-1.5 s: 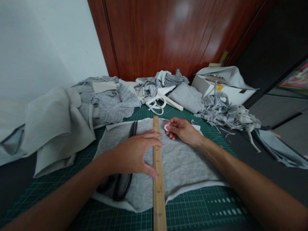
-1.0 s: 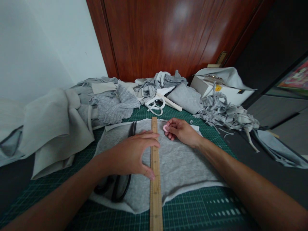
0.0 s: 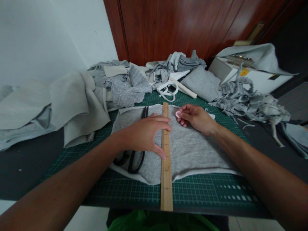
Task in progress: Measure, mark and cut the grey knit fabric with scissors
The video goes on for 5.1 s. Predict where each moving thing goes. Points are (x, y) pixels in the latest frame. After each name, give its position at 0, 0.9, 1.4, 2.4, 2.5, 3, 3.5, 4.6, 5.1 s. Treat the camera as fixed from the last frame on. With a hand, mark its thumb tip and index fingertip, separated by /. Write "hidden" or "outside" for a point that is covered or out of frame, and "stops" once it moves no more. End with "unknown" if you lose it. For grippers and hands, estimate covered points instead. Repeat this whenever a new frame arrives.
pink tailor's chalk: (179, 115) (178, 115) (178, 114) (174, 107) (173, 109) (173, 106) (170, 108) (170, 105) (171, 104)
right hand: (173, 114)/(179, 115) (173, 114)/(179, 114) (174, 114)/(178, 113) (170, 101)/(174, 106) (170, 104)/(173, 106) (170, 106)/(173, 105) (169, 108)/(169, 108) (167, 107)/(168, 105) (169, 105)/(171, 104)

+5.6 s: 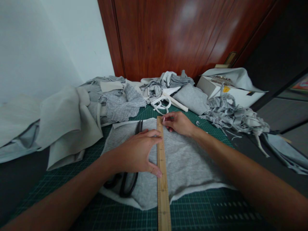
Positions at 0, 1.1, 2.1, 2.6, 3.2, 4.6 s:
pink tailor's chalk: (164, 119) (164, 120) (164, 121) (164, 121) (163, 120) (167, 151)
right hand: (162, 124)/(162, 122) (162, 121)/(164, 118) (165, 124)/(163, 122) (165, 123)/(164, 121) (165, 122)/(163, 121) (168, 153)/(165, 153)

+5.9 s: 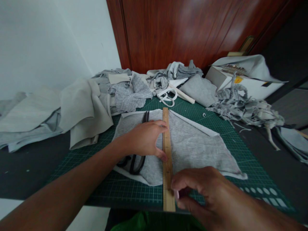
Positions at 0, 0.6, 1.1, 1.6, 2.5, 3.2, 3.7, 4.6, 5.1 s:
wooden ruler: (167, 151) (167, 151) (167, 151) (167, 151) (167, 151) (167, 151) (166, 151) (166, 148) (186, 147)
pink tailor's chalk: (177, 195) (174, 163) (171, 135) (169, 112) (172, 136) (182, 213) (216, 165) (224, 177) (237, 175)
left hand: (168, 159)/(167, 133) (167, 161)/(168, 132) (166, 163)/(169, 136) (166, 163)/(167, 134) (167, 163)/(169, 135) (166, 161)/(168, 132) (165, 157)/(170, 133) (163, 133)/(166, 139) (179, 145)/(181, 147)
right hand: (183, 196)/(175, 205) (176, 167)/(172, 165) (171, 139)/(170, 135) (168, 115)/(170, 110) (174, 138)/(171, 138) (189, 221)/(181, 223) (218, 161)/(216, 165) (219, 182)/(223, 187) (233, 183)/(240, 186)

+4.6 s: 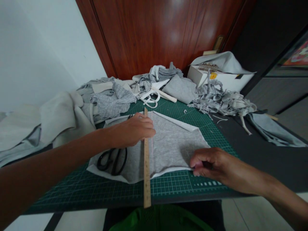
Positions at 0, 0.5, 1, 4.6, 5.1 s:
wooden ruler: (146, 149) (163, 145) (168, 151) hidden (189, 175)
pink tailor's chalk: (197, 167) (209, 164) hidden hidden hidden
left hand: (143, 135)/(146, 140) (156, 144)/(158, 146) (174, 151)/(179, 153) unknown
right hand: (193, 172)/(198, 176) (205, 171)/(212, 173) unknown

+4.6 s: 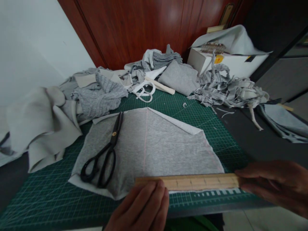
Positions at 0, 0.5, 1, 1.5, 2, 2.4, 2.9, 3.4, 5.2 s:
wooden ruler: hidden (188, 184) (193, 186) (185, 194) (171, 194) (139, 187) (187, 187) (194, 183) (178, 168)
pink tailor's chalk: hidden hidden (206, 153) (149, 174) (145, 175) (143, 176) (174, 174) (222, 170) (202, 112)

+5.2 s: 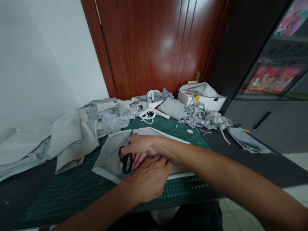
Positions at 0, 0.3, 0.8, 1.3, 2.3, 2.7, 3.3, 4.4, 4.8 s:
wooden ruler: (175, 165) (171, 157) (170, 122) (162, 116) stops
black tailor's scissors: (128, 148) (146, 126) (199, 109) (196, 114) (192, 121) (186, 123) (186, 124) (187, 120) (191, 113)
grey knit fabric piece: (149, 155) (149, 155) (149, 155) (149, 155) (149, 155) (149, 155) (151, 152) (152, 145) (151, 138)
left hand: (163, 177)/(172, 168) (154, 165)/(163, 162) (149, 125)/(149, 127) (164, 135)/(165, 124) (185, 163)/(181, 156) (155, 145)/(146, 145) (168, 135)/(176, 132) (160, 123)/(159, 122) (208, 149)/(202, 154)
right hand: (119, 158)/(124, 161) (146, 126)/(148, 129) (200, 110)/(196, 114) (198, 112)/(191, 116) (186, 123)/(189, 123) (182, 128)/(186, 128) (180, 130)/(185, 129) (181, 128)/(187, 124) (183, 119)/(189, 117)

